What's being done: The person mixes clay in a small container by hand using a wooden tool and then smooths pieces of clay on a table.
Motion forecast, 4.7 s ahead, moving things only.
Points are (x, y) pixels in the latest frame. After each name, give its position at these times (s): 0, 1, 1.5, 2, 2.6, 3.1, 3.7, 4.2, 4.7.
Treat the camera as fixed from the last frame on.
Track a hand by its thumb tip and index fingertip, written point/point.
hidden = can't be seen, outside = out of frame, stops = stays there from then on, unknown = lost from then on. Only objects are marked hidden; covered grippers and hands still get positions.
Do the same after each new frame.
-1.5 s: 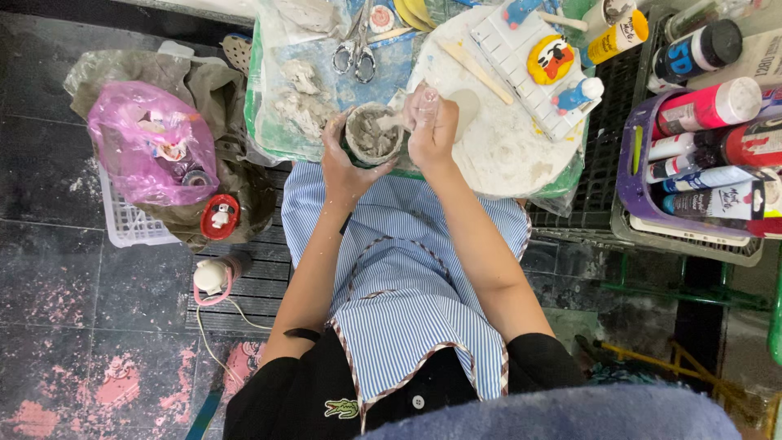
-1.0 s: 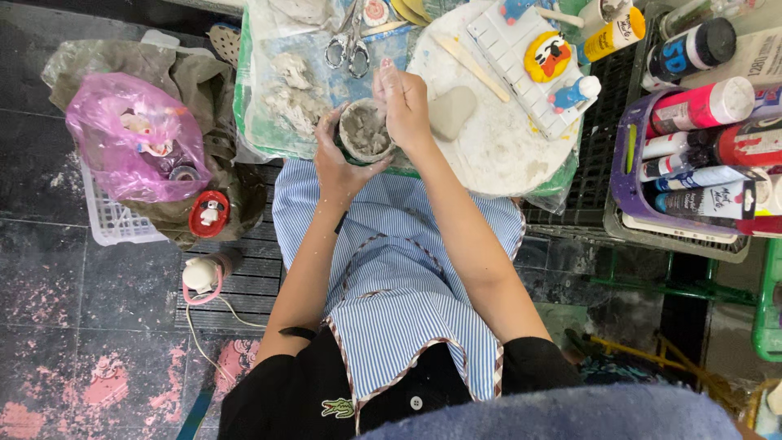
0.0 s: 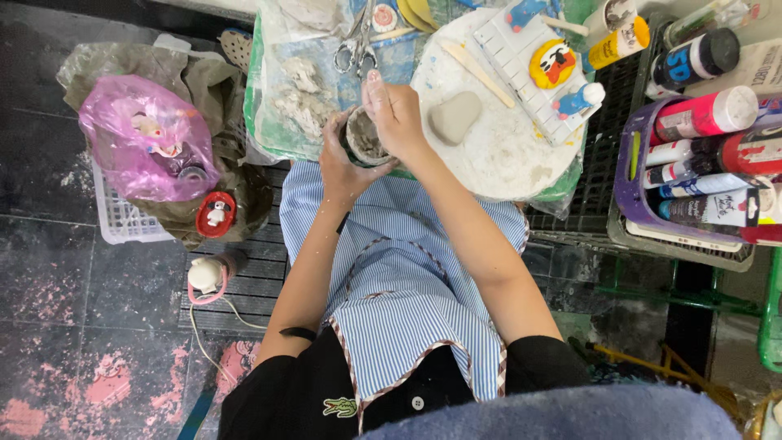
wooden stirring stick: hidden hidden (392, 153) (389, 134) (396, 135) (413, 122) (394, 116) (379, 115) (389, 118)
right hand: (374, 75)/(377, 114) (377, 64)/(385, 98) (429, 145)/(411, 172) (406, 98)/(402, 132) (423, 101)/(412, 133) (449, 86)/(433, 117) (416, 76)/(404, 108) (390, 61)/(386, 96) (408, 63)/(402, 98)

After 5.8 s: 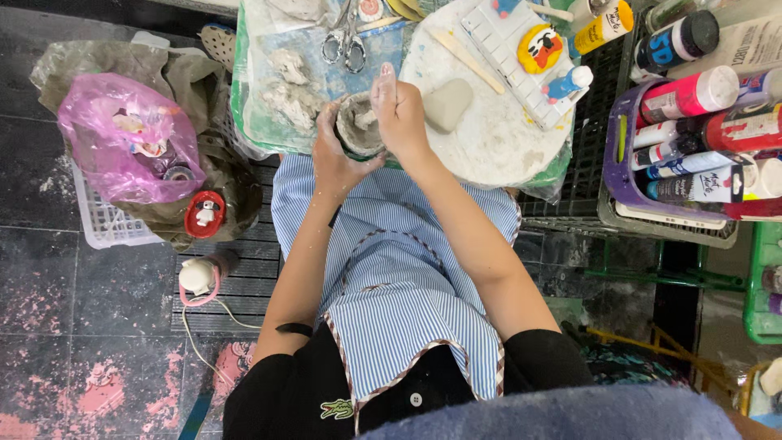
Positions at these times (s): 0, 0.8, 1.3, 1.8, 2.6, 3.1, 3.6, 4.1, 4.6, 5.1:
wooden stirring stick: (371, 117) (362, 111) (369, 110) (377, 108) (377, 110) (377, 111) (371, 126) (364, 141) (371, 129) (386, 118)
right hand: (388, 71)/(385, 110) (369, 63)/(368, 95) (355, 70)/(357, 92) (396, 71)/(393, 111) (377, 127)/(382, 141) (411, 84)/(409, 119) (347, 71)/(369, 104) (348, 182)/(373, 185) (375, 111)/(395, 139) (402, 77)/(422, 115)

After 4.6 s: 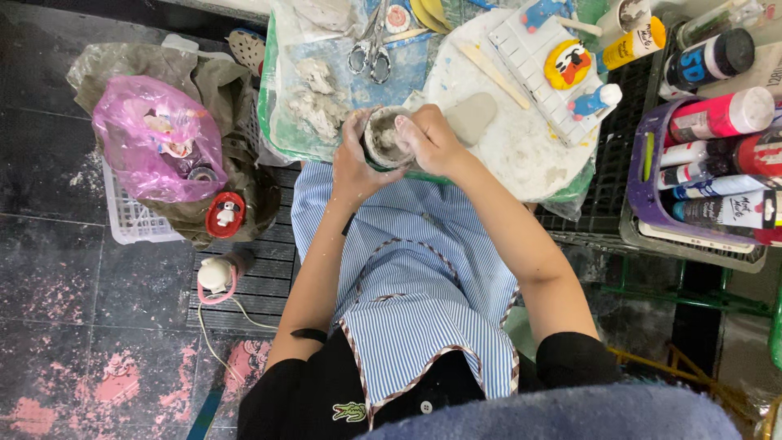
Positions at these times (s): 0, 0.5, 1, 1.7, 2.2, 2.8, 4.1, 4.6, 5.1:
wooden stirring stick: (396, 137) (411, 127) (415, 128) (422, 131) (419, 135) (401, 153) (396, 152) (400, 162) (409, 167)
left hand: (406, 167)/(356, 109) (410, 168)/(359, 111) (409, 165)/(360, 107) (409, 166)/(361, 109) (409, 166)/(365, 109) (408, 156)/(354, 113) (408, 165)/(344, 101) (398, 161)/(341, 93) (398, 161)/(346, 91)
right hand: (401, 120)/(419, 148) (430, 88)/(446, 125) (400, 128)/(411, 158) (469, 96)/(461, 138) (439, 90)/(447, 133) (454, 137)/(429, 171) (405, 186)/(401, 173) (407, 203)/(411, 189) (424, 213)/(429, 202)

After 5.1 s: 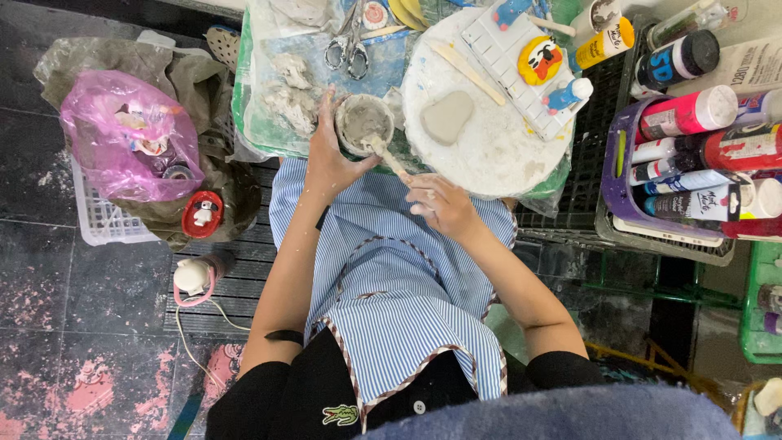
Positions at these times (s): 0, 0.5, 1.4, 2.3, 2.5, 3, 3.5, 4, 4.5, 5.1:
wooden stirring stick: (393, 163) (405, 143) (435, 164) (399, 137) (396, 141) (398, 136) (387, 140) (385, 145) (381, 124) (399, 65)
left hand: (382, 157)/(328, 85) (379, 159)/(328, 88) (379, 158)/(329, 89) (384, 155)/(336, 92) (388, 155)/(336, 96) (393, 152)/(335, 104) (382, 152)/(324, 96) (385, 152)/(320, 96) (381, 149)/(319, 101) (380, 151)/(320, 103)
right hand: (409, 208)/(413, 197) (417, 153)/(423, 151) (456, 172)/(462, 168) (413, 126)/(413, 109) (416, 129)/(414, 118) (424, 121)/(419, 119) (401, 149)/(387, 131) (388, 153)/(375, 147) (374, 131)/(368, 128) (390, 61)/(395, 58)

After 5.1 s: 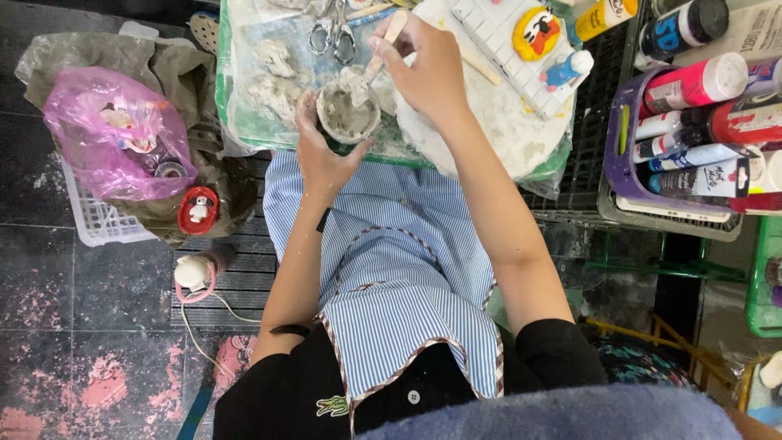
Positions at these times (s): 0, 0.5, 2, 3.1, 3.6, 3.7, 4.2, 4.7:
wooden stirring stick: (382, 50) (348, 40) (365, 126) (367, 101) (369, 99) (369, 97) (367, 116) (388, 131)
right hand: (372, 46)/(379, 43) (342, 41)/(344, 33) (378, 123)/(373, 126) (377, 55)/(371, 75) (375, 63)/(371, 87) (369, 67)/(368, 88) (364, 113)/(366, 112) (389, 125)/(390, 132)

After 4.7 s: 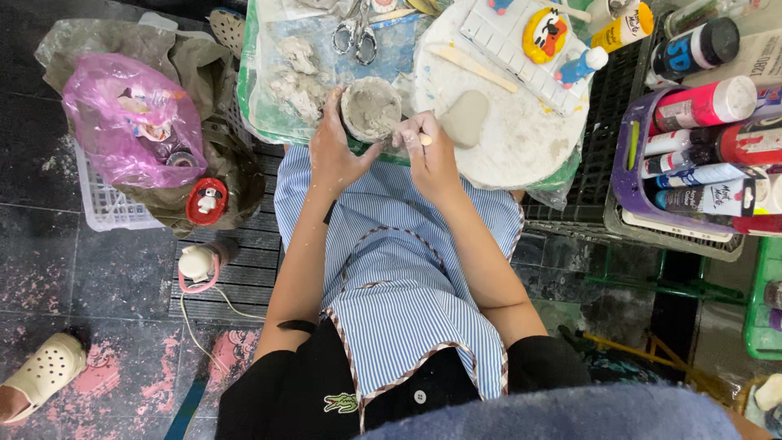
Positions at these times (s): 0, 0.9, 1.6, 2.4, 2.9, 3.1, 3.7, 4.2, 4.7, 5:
wooden stirring stick: (407, 133) (420, 127) (394, 147) (403, 164) (419, 132) (418, 143) (426, 142) (430, 133) (421, 113) (427, 113)
left hand: (382, 145)/(333, 86) (394, 153)/(334, 108) (391, 151)/(325, 90) (391, 151)/(331, 92) (391, 152)/(335, 91) stops
right hand: (409, 128)/(409, 134) (438, 127)/(431, 111) (415, 170)/(403, 167) (433, 212)/(423, 199) (443, 142)/(432, 138) (439, 152)/(429, 147) (451, 145)/(442, 141) (454, 126)/(442, 125) (443, 102)/(434, 102) (449, 102)/(440, 103)

